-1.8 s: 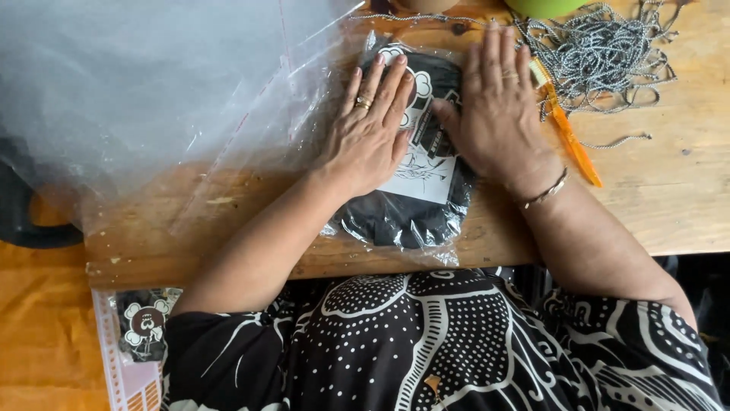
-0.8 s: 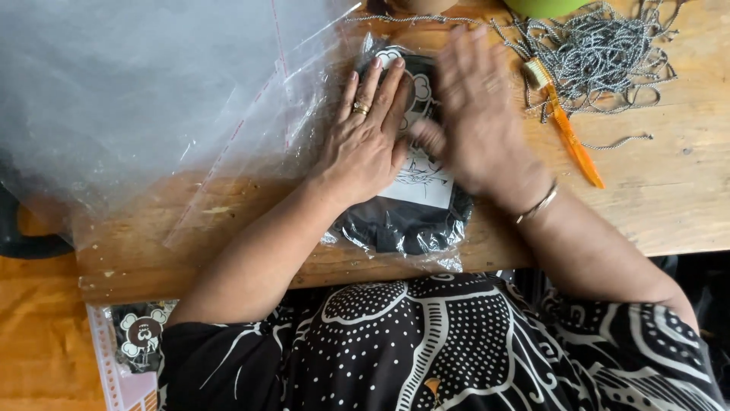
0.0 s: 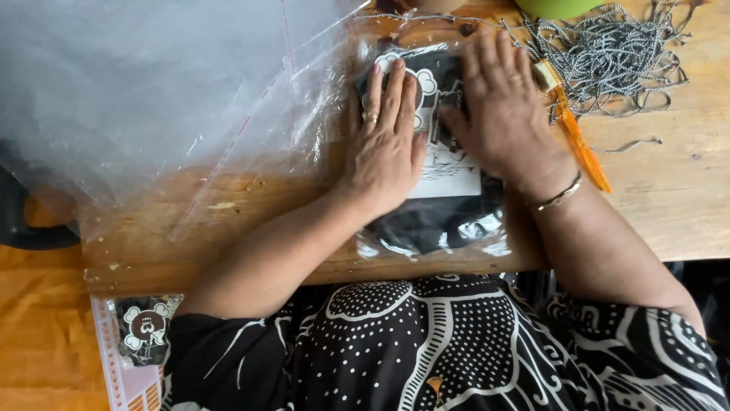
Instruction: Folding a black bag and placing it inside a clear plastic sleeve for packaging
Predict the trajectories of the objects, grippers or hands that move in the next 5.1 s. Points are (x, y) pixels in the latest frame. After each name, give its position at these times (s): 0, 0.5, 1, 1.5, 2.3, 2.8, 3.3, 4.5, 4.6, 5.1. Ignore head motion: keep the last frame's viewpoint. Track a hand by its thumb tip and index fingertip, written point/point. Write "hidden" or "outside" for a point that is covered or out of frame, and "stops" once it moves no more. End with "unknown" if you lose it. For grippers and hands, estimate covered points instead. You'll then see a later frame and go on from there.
black printed fabric item in a clear plastic sleeve: (429, 148) (433, 151) (431, 152) (432, 153) (431, 151) (430, 153) (434, 162) (435, 176) (437, 178) (442, 177)
left hand: (428, 130)/(412, 74) (437, 144)/(421, 81) (440, 141)/(420, 81) (441, 141)/(421, 83) (396, 73)/(382, 42) (381, 63)/(348, 11) (408, 90)/(387, 37) (427, 117)/(395, 85) (429, 118)/(398, 86) (428, 127)/(396, 91)
right hand: (437, 108)/(464, 39) (412, 122)/(436, 55) (422, 108)/(441, 41) (437, 107)/(456, 37) (422, 121)/(433, 59) (423, 121)/(435, 58) (442, 117)/(455, 76) (431, 127)/(450, 48) (433, 129)/(451, 45) (463, 117)/(460, 70)

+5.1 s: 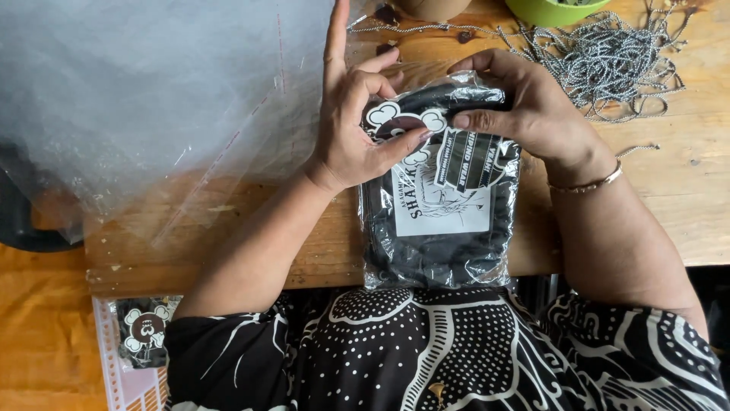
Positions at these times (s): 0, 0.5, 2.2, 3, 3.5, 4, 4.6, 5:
black printed fabric item in a clear plastic sleeve: (438, 182) (439, 178) (435, 181) (436, 187) (438, 192) stops
left hand: (424, 132)/(392, 98) (404, 112)/(392, 81) (380, 128)/(396, 89) (374, 128)/(391, 101) (380, 135)/(400, 101) (385, 147)/(407, 112) (381, 151)/(404, 124) (377, 145)/(403, 118)
right hand: (458, 123)/(456, 77) (461, 114)/(471, 81) (505, 76)/(508, 97) (508, 77)/(499, 86) (534, 92)/(482, 84) (508, 85)/(508, 100) (512, 99)/(511, 113) (548, 69)/(510, 75)

